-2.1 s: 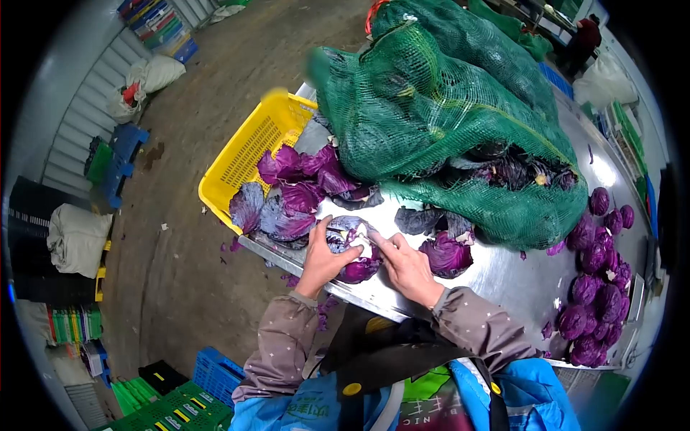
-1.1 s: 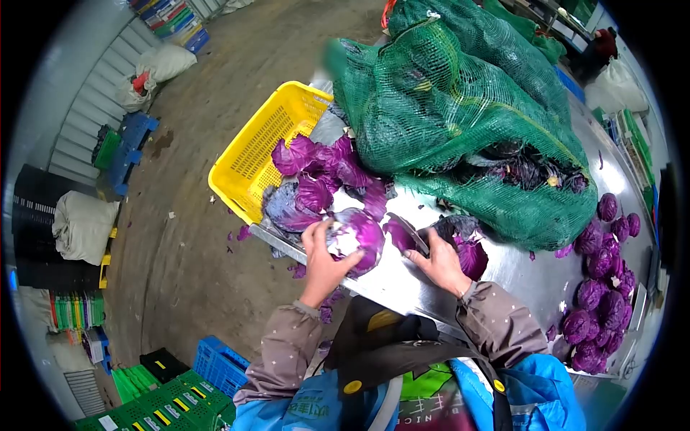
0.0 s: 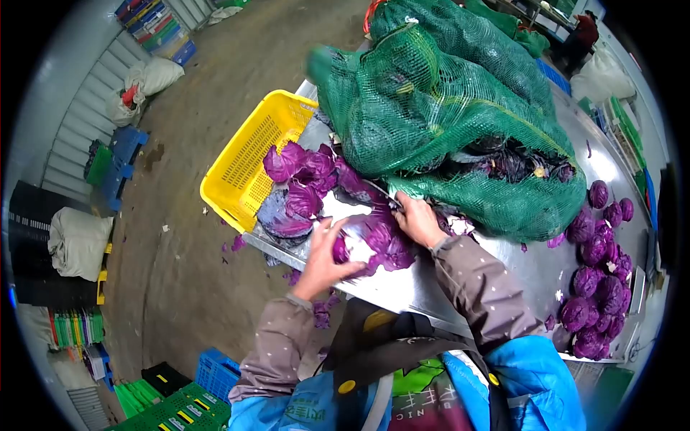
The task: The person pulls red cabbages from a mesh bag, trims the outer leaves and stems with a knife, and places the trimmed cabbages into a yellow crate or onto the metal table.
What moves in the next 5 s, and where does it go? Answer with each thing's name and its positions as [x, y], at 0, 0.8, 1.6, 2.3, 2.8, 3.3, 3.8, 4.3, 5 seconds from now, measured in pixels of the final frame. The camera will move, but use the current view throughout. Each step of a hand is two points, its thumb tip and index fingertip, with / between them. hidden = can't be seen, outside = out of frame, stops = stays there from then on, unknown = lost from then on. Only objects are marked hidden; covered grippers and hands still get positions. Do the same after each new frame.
curved knife with wooden handle: [382, 193] [361, 187] [412, 218] [384, 199] [372, 231] [379, 221] [403, 210] [374, 208] [413, 205]
large red cabbage: [357, 244] [373, 232] [362, 237] [344, 240] [344, 229] [334, 232] [323, 232] [342, 242] [350, 254]
left hand: [361, 264]/[342, 220] [382, 257]/[351, 210] [372, 260]/[339, 220] [345, 266]/[326, 217] [346, 251]/[329, 207] [337, 246]/[315, 202] [323, 232]/[301, 213] [318, 232]/[329, 231] [318, 250]/[329, 242]
right hand: [395, 212]/[399, 203] [383, 205]/[371, 189] [419, 238]/[424, 213] [384, 224]/[390, 193] [361, 247]/[374, 226] [363, 249]/[372, 230] [384, 235]/[389, 217] [374, 225]/[378, 214] [404, 218]/[408, 209]

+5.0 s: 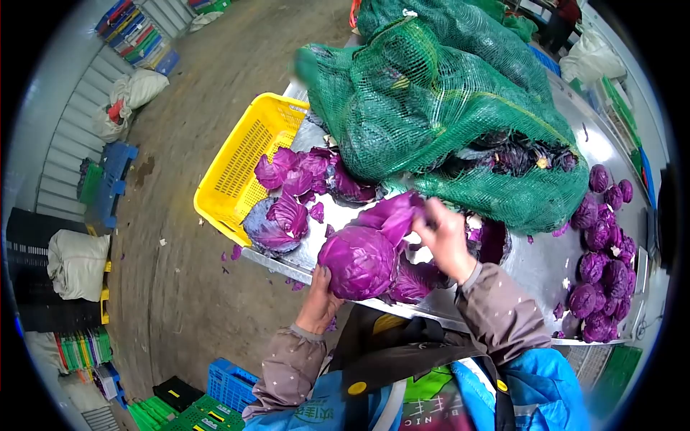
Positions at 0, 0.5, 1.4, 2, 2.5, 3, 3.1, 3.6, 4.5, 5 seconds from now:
curved knife with wooden handle: [420, 210] [387, 267] [399, 248] [401, 237] [442, 225] [466, 236] [498, 252] [624, 274] [597, 314] [591, 309]
large red cabbage: [357, 263] [361, 274] [341, 252] [321, 248] [349, 251] [390, 248] [415, 246] [577, 239] [611, 205] [609, 199]
left hand: [323, 262]/[333, 251] [334, 273]/[336, 250] [297, 255]/[335, 241] [318, 256]/[341, 230] [368, 274]/[356, 238] [431, 278]/[408, 225] [440, 251]/[437, 231] [603, 242]/[585, 229] [636, 207]/[625, 198] [600, 264]/[599, 257]
right hand: [413, 224]/[416, 214] [395, 278]/[387, 252] [385, 275]/[395, 248] [391, 257]/[388, 238] [411, 245]/[404, 231] [453, 273]/[454, 223] [490, 277]/[480, 239] [623, 277]/[615, 258] [590, 316]/[588, 309] [581, 318]/[577, 313]

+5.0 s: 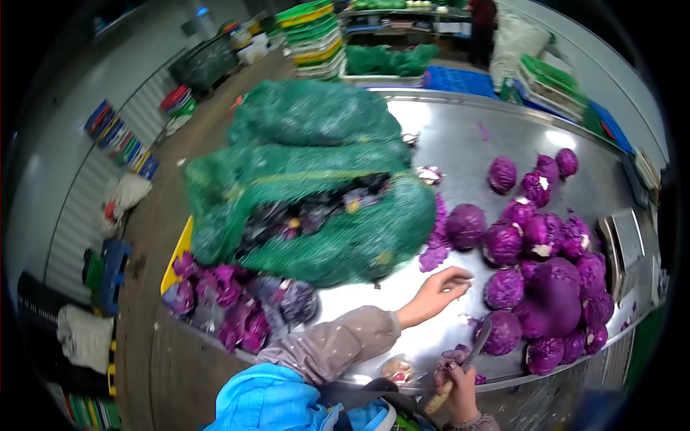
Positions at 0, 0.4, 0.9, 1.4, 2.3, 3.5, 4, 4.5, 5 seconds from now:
curved knife with wooden handle: [474, 350] [346, 364] [301, 215] [291, 211] [281, 325] [240, 303] [193, 279] [233, 304] [261, 288]
red cabbage: hidden [275, 218] [274, 220] [286, 217] [261, 320] [214, 322] [196, 305] [245, 323] [252, 328]
pile of loose cabbage leaves: [224, 302] [222, 289] [188, 271] stops
left hand: [464, 289]/[468, 279] [240, 308]/[239, 298] [251, 228]/[248, 216] [258, 216]/[256, 205] [257, 327]/[257, 314] [201, 325]/[193, 303] [188, 317]/[173, 294] [243, 332]/[218, 308] [248, 337]/[224, 312]
right hand: [449, 366]/[446, 358] [333, 368]/[334, 363] [291, 239]/[295, 234] [276, 219]/[284, 221] [285, 330]/[284, 325] [238, 312]/[246, 303] [198, 291]/[199, 284] [244, 321]/[236, 305] [262, 303]/[266, 294]

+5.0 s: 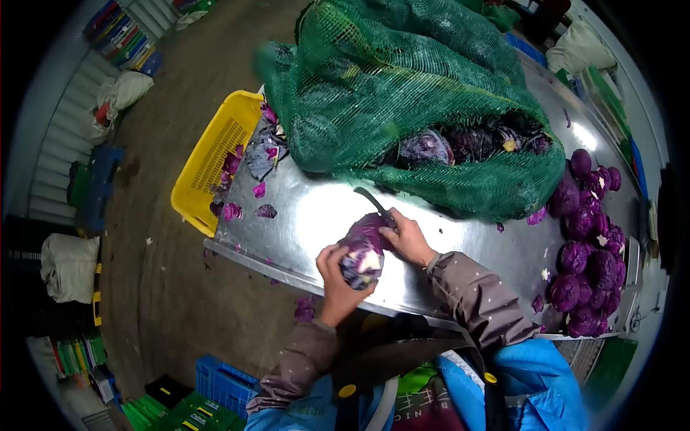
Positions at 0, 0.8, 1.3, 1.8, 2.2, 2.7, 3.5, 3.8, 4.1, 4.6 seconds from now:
curved knife with wooden handle: [381, 209] [339, 245] [376, 219] [394, 217] [359, 229] [373, 224] [354, 221] [374, 194] [368, 229] [358, 239]
red cabbage: [361, 262] [349, 263] [353, 262] [347, 258] [360, 257] [361, 244] [364, 238] [369, 247] [356, 255] [353, 255]
left hand: [369, 277]/[341, 243] [369, 274]/[333, 249] [358, 280]/[333, 241] [360, 271]/[323, 238] [371, 275]/[346, 229] [371, 264]/[345, 220] [378, 254]/[344, 222] [378, 271]/[347, 233] [372, 276]/[336, 237] [358, 284]/[336, 236]
right hand: [383, 230]/[386, 217] [365, 255]/[350, 240] [380, 238]/[380, 230] [399, 241]/[399, 222] [376, 248]/[379, 234] [383, 249]/[381, 235] [385, 237]/[367, 218] [384, 214]/[389, 205] [375, 253]/[391, 234] [379, 256]/[370, 226]

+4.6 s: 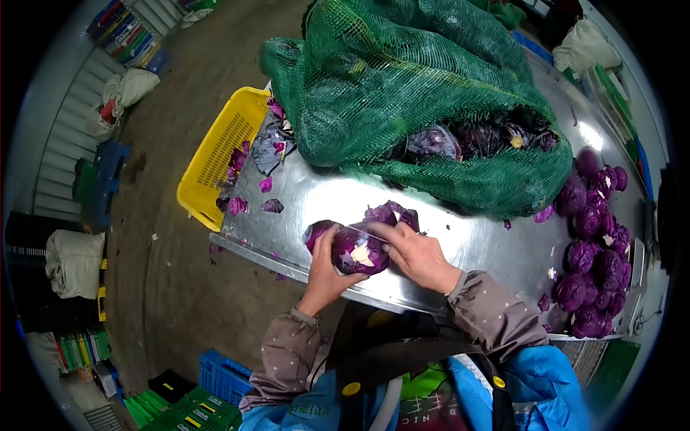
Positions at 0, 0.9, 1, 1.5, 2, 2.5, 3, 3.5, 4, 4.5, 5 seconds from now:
curved knife with wooden handle: [365, 234] [399, 192] [399, 192] [369, 208] [394, 204] [385, 217] [406, 214] [399, 205] [491, 215] [600, 236] [629, 198]
red cabbage: [360, 250] [356, 249] [352, 250] [335, 251] [317, 248] [314, 239] [305, 240] [302, 259] [470, 236] [609, 225] [622, 202]
left hand: [365, 279]/[343, 231] [369, 268]/[343, 226] [363, 265]/[340, 227] [344, 270]/[314, 227] [333, 268]/[305, 227] [335, 260]/[293, 224] [304, 252]/[304, 228] [298, 251]/[344, 242] [391, 212]/[427, 215] [544, 245]/[527, 217] [475, 179]/[468, 164]
right hand: [386, 251]/[378, 221] [393, 213]/[399, 212] [395, 215]/[401, 215] [368, 237]/[379, 230] [380, 237]/[388, 228] [377, 245]/[378, 244] [393, 241]/[389, 238] [384, 246]/[392, 199] [471, 243]/[467, 225] [600, 233]/[590, 222] [619, 205]/[631, 201]

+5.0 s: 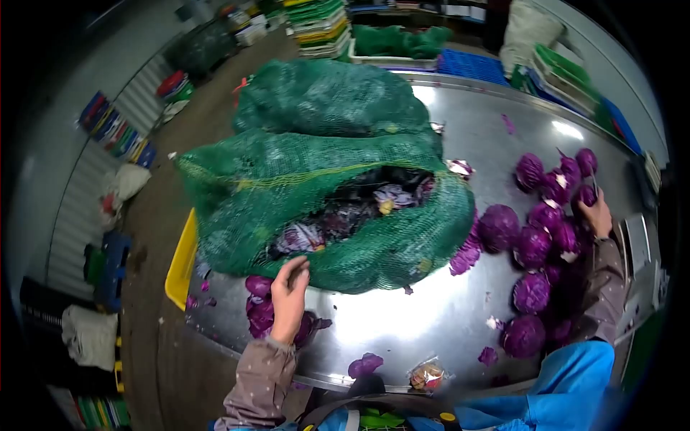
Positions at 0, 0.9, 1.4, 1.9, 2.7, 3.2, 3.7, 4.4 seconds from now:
curved knife with wooden handle: [594, 185] [342, 236] [294, 252] [302, 325] [281, 318] [279, 297] [285, 303] [261, 296]
red cabbage: [585, 196] [540, 180] hidden hidden hidden hidden hidden hidden
red cabbage with dark outer leaves: [300, 239] [298, 269] [282, 267] [291, 325] [257, 309] [254, 315] [246, 329] [261, 327]
left hand: [306, 272]/[303, 259] [308, 286]/[278, 265] [271, 283]/[264, 264] [282, 328]/[292, 315] [262, 325]/[237, 302] [258, 331]/[236, 305] [250, 334]/[229, 314] [263, 342]/[244, 313]
right hand: [582, 202]/[599, 187] [337, 264]/[344, 257] [284, 282]/[298, 251] [290, 343]/[292, 317] [286, 326]/[285, 319] [293, 313]/[293, 303] [287, 322]/[289, 309] [270, 312]/[266, 301]

